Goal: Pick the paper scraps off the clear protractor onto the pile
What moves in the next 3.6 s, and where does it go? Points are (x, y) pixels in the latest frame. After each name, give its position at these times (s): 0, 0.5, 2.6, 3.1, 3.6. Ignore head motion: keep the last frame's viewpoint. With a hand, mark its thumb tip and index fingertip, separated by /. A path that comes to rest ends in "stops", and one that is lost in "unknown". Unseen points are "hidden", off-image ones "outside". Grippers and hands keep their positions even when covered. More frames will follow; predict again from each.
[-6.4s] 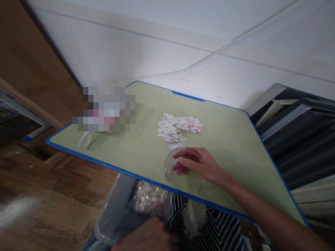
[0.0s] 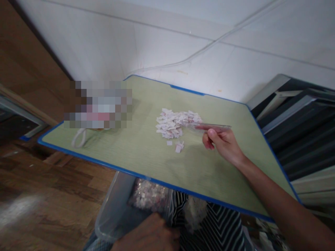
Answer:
clear plastic protractor: (205, 127) (195, 144) (211, 155) (216, 177) (215, 168)
white paper scrap: (178, 149) (178, 149) (201, 170) (215, 199) hidden
right hand: (207, 129)/(194, 128) (197, 143)/(195, 143) (204, 145)/(200, 146) (204, 168)/(199, 170) (206, 157)/(200, 158)

